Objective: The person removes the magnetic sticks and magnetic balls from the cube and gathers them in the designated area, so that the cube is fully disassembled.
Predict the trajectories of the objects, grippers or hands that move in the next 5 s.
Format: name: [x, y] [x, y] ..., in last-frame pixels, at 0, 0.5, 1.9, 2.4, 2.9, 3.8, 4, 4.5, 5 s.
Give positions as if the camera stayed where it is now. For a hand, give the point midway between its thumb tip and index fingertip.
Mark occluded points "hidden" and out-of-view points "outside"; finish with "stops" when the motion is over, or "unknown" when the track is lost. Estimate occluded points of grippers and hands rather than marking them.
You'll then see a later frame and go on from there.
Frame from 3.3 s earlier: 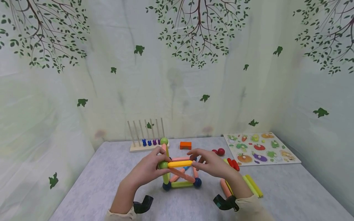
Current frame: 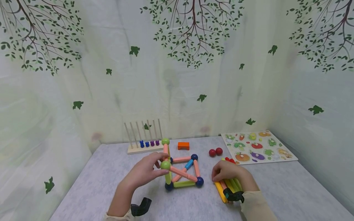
short pink magnetic stick: [193, 179] [193, 179] [194, 177] [195, 176] [196, 174] [200, 166] [207, 159] [219, 162] hidden
left hand: [165, 164] [166, 167] [166, 167] [168, 168] stops
right hand: [207, 180] [197, 170] [184, 178] [184, 176] [189, 177] [193, 170] [199, 163] [210, 162] [211, 165]

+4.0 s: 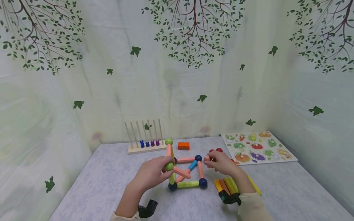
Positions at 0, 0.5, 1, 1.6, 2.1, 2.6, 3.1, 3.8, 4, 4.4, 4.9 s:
short pink magnetic stick: [207, 160] [219, 163] hidden hidden [220, 162] stops
long pink magnetic stick: [182, 173] [182, 173] [182, 173] [182, 173] [182, 173] [179, 172] [180, 173] [205, 180] [211, 185] [215, 189] [214, 195]
right hand: [199, 163] [210, 162] [211, 165] [203, 159] [179, 164] [168, 171] [168, 171] [194, 170] [199, 173] [203, 178] [202, 184]

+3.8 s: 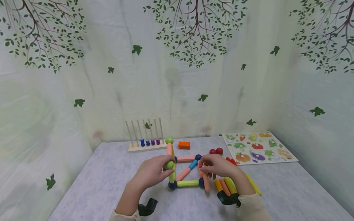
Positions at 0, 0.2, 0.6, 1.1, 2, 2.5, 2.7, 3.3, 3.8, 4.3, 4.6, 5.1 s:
magnetic stick-and-ball cube frame: [184, 170] [185, 170] [185, 170] [185, 170] [185, 170] [185, 169] [185, 169] [184, 170] [182, 168] [179, 168] stops
long pink magnetic stick: [206, 180] [212, 184] [216, 189] [215, 195] [222, 191] [222, 188] stops
green magnetic ball: [169, 165] [169, 165] [169, 165] [170, 165] [169, 164] [170, 164] [170, 164] [169, 165] [175, 167] [178, 166] [178, 166] [183, 164]
long green magnetic stick: [172, 177] [172, 177] [172, 177] [172, 177] [172, 177] [172, 177] [172, 177] [172, 177] [176, 178] [179, 177] [180, 178] [182, 177]
long pink magnetic stick: [169, 150] [169, 150] [169, 150] [169, 150] [169, 150] [169, 150] [169, 150] [169, 150] [167, 154] [170, 156] [169, 154] [169, 158]
left hand: [170, 168] [170, 168] [170, 168] [170, 168] [170, 167] [169, 167] [169, 166] [169, 164] [171, 167] [158, 149] [155, 145] [157, 149]
right hand: [195, 169] [200, 172] [203, 177] [203, 184] [209, 182] [204, 172] [194, 164] [192, 179] [193, 174] [179, 157] [169, 166] [174, 166]

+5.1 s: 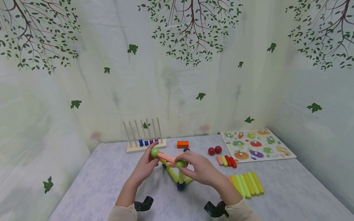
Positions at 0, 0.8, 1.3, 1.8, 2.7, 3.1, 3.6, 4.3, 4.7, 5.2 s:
magnetic stick-and-ball cube frame: [176, 169] [181, 170] [183, 172] stops
green magnetic ball: [181, 164] [196, 156] [198, 157] [199, 159] [201, 156] [202, 155] [201, 156] [201, 157] [203, 157] [205, 150]
long green magnetic stick: [181, 176] [197, 169] [198, 171] [198, 172] [201, 169] stops
long pink magnetic stick: [173, 165] [185, 166] [186, 169] [186, 170] [189, 168] [190, 167] [189, 168] stops
long pink magnetic stick: [167, 158] [180, 159] stops
left hand: [155, 149] [165, 163] [168, 167] stops
right hand: [172, 166] [188, 158] [190, 161] [189, 162] [191, 157] [192, 156] [193, 157] [193, 158] [195, 156] [197, 150]

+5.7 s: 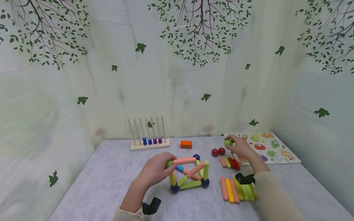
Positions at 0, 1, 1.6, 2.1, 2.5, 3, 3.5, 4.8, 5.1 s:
green magnetic ball: [228, 143] [228, 151] stops
long green magnetic stick: [206, 170] [206, 170] [206, 170] [201, 170] [202, 168] [209, 161] [215, 177] [220, 192] [220, 192]
long pink magnetic stick: [196, 170] [196, 170] [196, 170] [196, 170] [196, 170] [196, 170] [196, 170] [189, 170] [189, 170]
right hand: [219, 144] [220, 146] [199, 178] [194, 177] [194, 176] [200, 163] [205, 170] [183, 167] [182, 166]

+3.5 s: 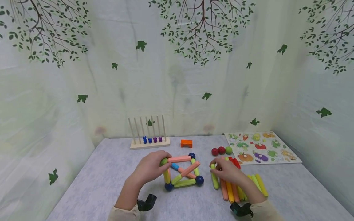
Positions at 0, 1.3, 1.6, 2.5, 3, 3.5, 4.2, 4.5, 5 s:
long green magnetic stick: [215, 177] [220, 191] [220, 191] [220, 191] [220, 191] [220, 191] [231, 192] [231, 189] [231, 189]
long pink magnetic stick: [190, 169] [188, 169] [189, 169] [211, 176] [214, 183] [215, 190] [225, 193] [225, 188] [225, 188]
right hand: [205, 169] [183, 166] [182, 165] [200, 167] [204, 175] [204, 182] [213, 187] [209, 182] [181, 158]

